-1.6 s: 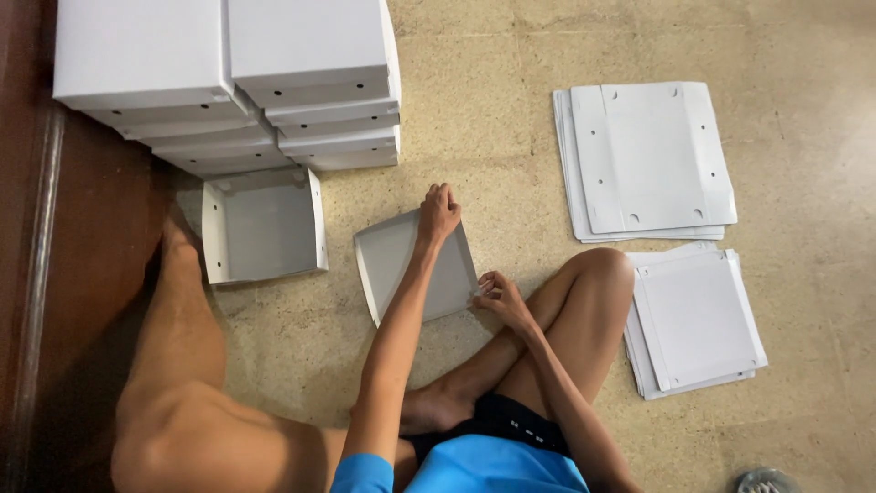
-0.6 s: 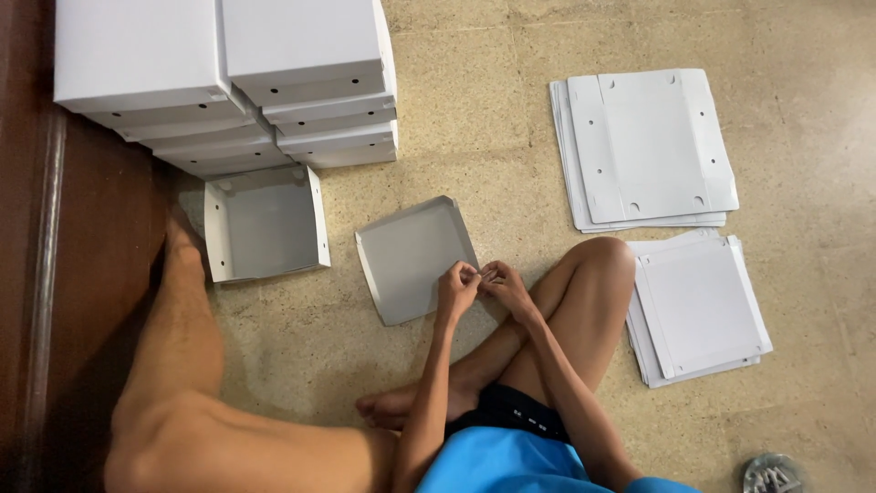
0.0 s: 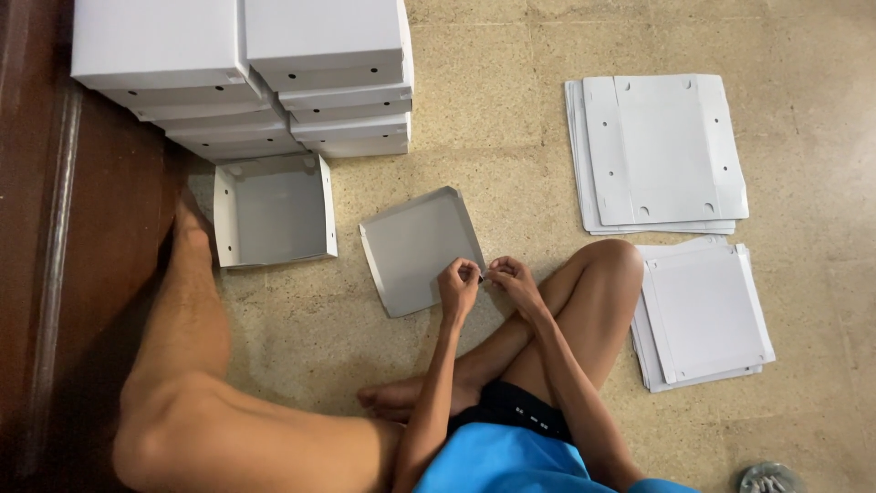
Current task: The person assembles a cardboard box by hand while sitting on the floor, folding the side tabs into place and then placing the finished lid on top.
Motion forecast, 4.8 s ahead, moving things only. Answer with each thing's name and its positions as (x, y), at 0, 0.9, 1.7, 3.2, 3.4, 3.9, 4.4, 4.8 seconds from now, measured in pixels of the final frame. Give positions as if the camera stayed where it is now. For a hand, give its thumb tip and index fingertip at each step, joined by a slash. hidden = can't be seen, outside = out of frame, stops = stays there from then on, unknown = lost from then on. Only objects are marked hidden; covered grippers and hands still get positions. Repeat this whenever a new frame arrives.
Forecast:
left hand: (477, 271)/(477, 271) (483, 273)/(476, 270) (478, 279)/(480, 270) (471, 287)/(473, 285) (468, 284)/(470, 281) (476, 214)/(465, 197) (469, 222)/(467, 217) (469, 232)/(463, 225)
right hand: (487, 272)/(489, 267) (484, 272)/(487, 268) (483, 274)/(485, 270) (481, 287)/(482, 278) (479, 288)/(481, 277) (472, 302)/(481, 285) (472, 248)/(477, 228) (475, 249)/(475, 231)

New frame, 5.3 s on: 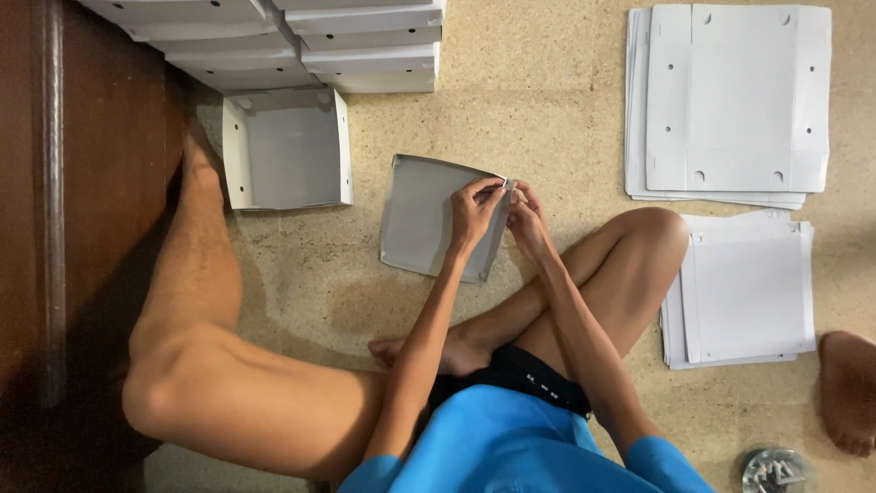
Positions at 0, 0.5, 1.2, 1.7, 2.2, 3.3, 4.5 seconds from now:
white cardboard box lid: (441, 218) (440, 220) (459, 206) (418, 187) (309, 227) (464, 153) (463, 135)
folded cardboard box base: (286, 149) (286, 149) (286, 149) (286, 149) (246, 144) (436, 252) (436, 252)
left hand: (503, 188)/(503, 182) (505, 192)/(507, 184) (518, 175)/(514, 162) (408, 161)/(388, 147) (206, 243)/(183, 262) (384, 166)/(354, 178) (414, 194)/(399, 177)
right hand: (504, 207)/(509, 184) (509, 196)/(508, 189) (520, 191)/(524, 183) (471, 162)/(468, 158) (416, 211)/(412, 191) (538, 235)/(529, 213) (530, 196)/(536, 174)

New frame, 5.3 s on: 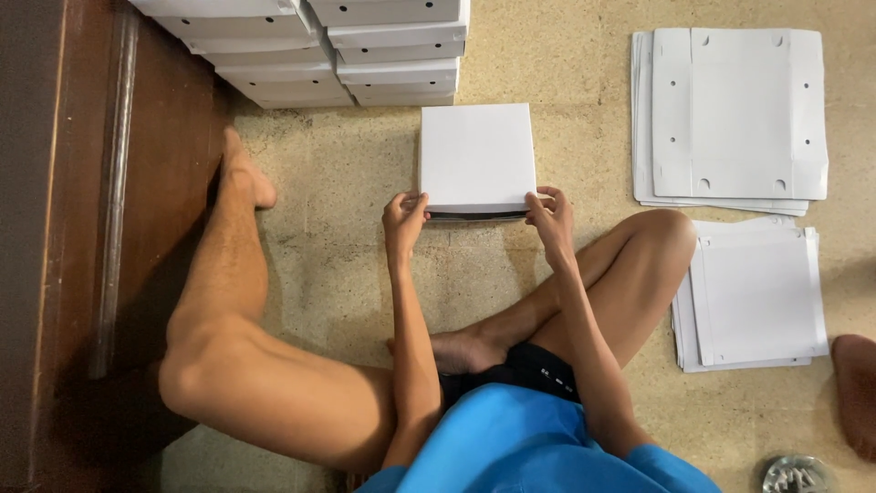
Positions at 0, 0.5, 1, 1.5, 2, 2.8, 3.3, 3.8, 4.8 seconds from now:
left hand: (427, 194)/(421, 196) (429, 203)/(420, 204) (433, 207)/(422, 204) (433, 208)/(423, 203) (432, 210)/(420, 205) (433, 209)/(416, 202) (432, 209)/(410, 205) (429, 212)/(404, 204) (431, 212)/(404, 200)

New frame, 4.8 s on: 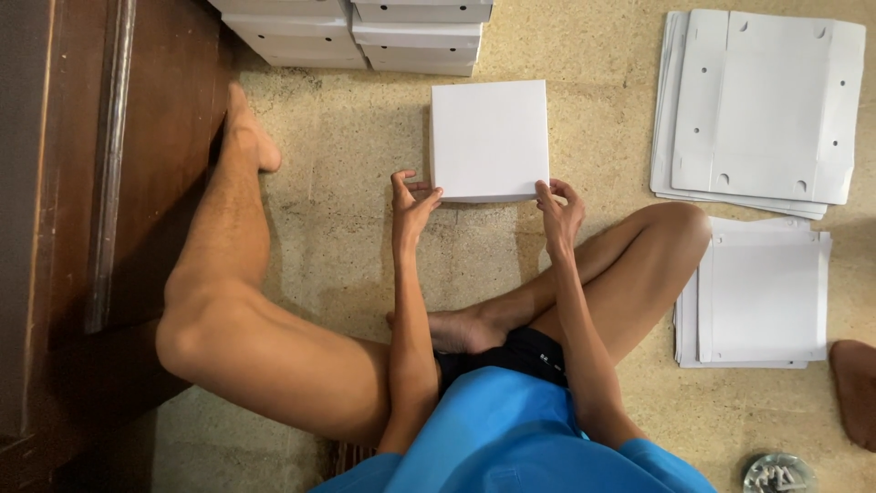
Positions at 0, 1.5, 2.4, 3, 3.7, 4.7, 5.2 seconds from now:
white cardboard box lid: (490, 140) (503, 172) (508, 186) (512, 184) (508, 172) (545, 136) (556, 30)
folded cardboard box base: (490, 201) (471, 229) (505, 245) (508, 242) (497, 232) (529, 196) (540, 95)
left hand: (440, 189)/(413, 174) (471, 225)/(446, 222) (488, 163)/(450, 126) (494, 158)/(465, 120) (481, 184)/(453, 142) (485, 148)/(446, 123) (483, 160)/(458, 143)
right hand: (540, 180)/(547, 181) (579, 162)/(590, 160) (552, 170)/(576, 141) (548, 163)/(572, 127) (539, 180)/(575, 151) (572, 151)/(610, 126) (581, 35)/(619, 14)

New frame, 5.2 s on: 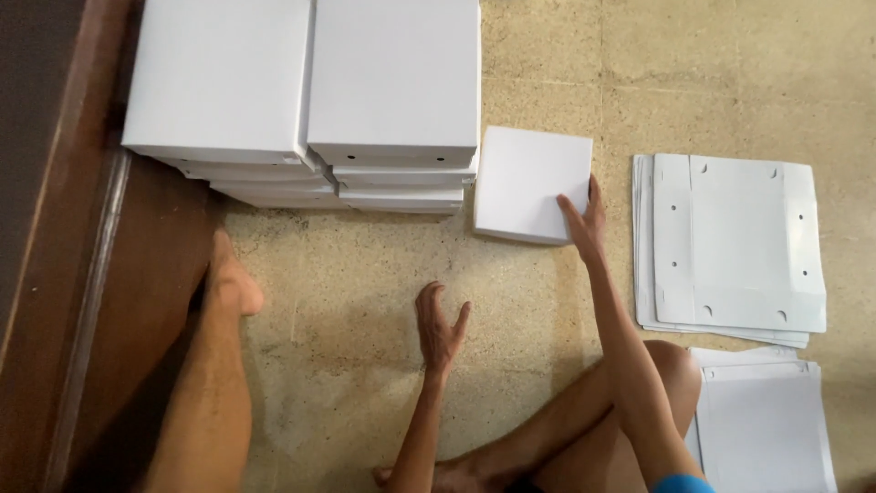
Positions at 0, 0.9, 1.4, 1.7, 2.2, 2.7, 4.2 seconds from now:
white cardboard box lid: (534, 183) (528, 167) stops
folded cardboard box base: (523, 240) (523, 220) stops
flat cardboard box blank with holes: (738, 242) (738, 242) (738, 242) (738, 242) (738, 242) (732, 238) (833, 227)
left hand: (470, 304)/(444, 286) (467, 302)/(443, 287) (471, 308)/(459, 296) (540, 305)/(525, 285) (680, 334)/(690, 263) (687, 333)/(693, 275) (872, 280)/(852, 250)
right hand: (558, 193)/(592, 172) (579, 217)/(600, 199) (514, 343)/(521, 313) (563, 330)/(558, 315) (764, 305)/(781, 298) (788, 292)/(823, 294) (847, 301)/(875, 262)

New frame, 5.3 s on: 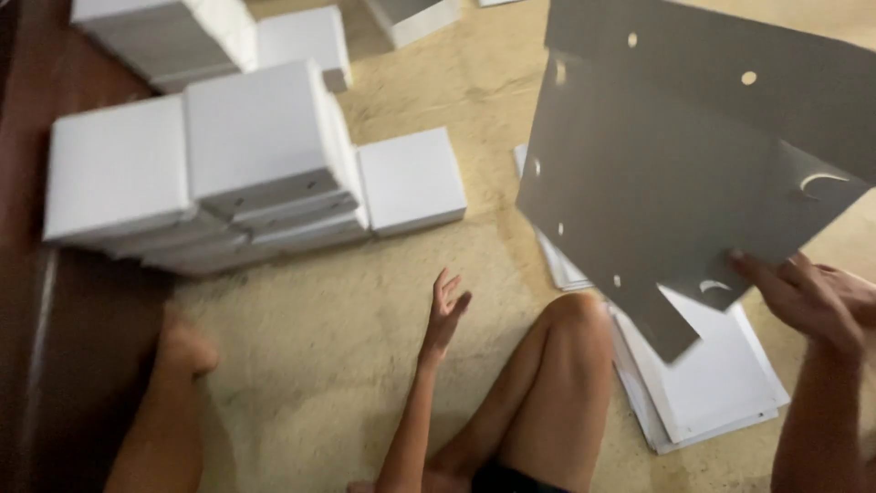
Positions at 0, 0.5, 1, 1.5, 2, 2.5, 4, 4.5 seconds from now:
flat cardboard box blank with holes: (677, 164) (451, 305) (400, 321) (398, 318) (396, 306) (394, 299) (425, 302) (426, 303)
left hand: (466, 297)/(448, 271) (367, 353)/(359, 352) (369, 413)/(314, 381) (361, 381)/(355, 378) (375, 378)/(356, 370) (367, 362)/(347, 358) (386, 376)/(371, 358) (389, 377)/(372, 358)
right hand: (733, 252)/(728, 257) (506, 303)/(525, 290) (490, 356)/(491, 320) (454, 367)/(462, 327) (456, 334)/(463, 318) (457, 331)/(458, 323) (401, 374)/(399, 360) (401, 383)/(399, 360)

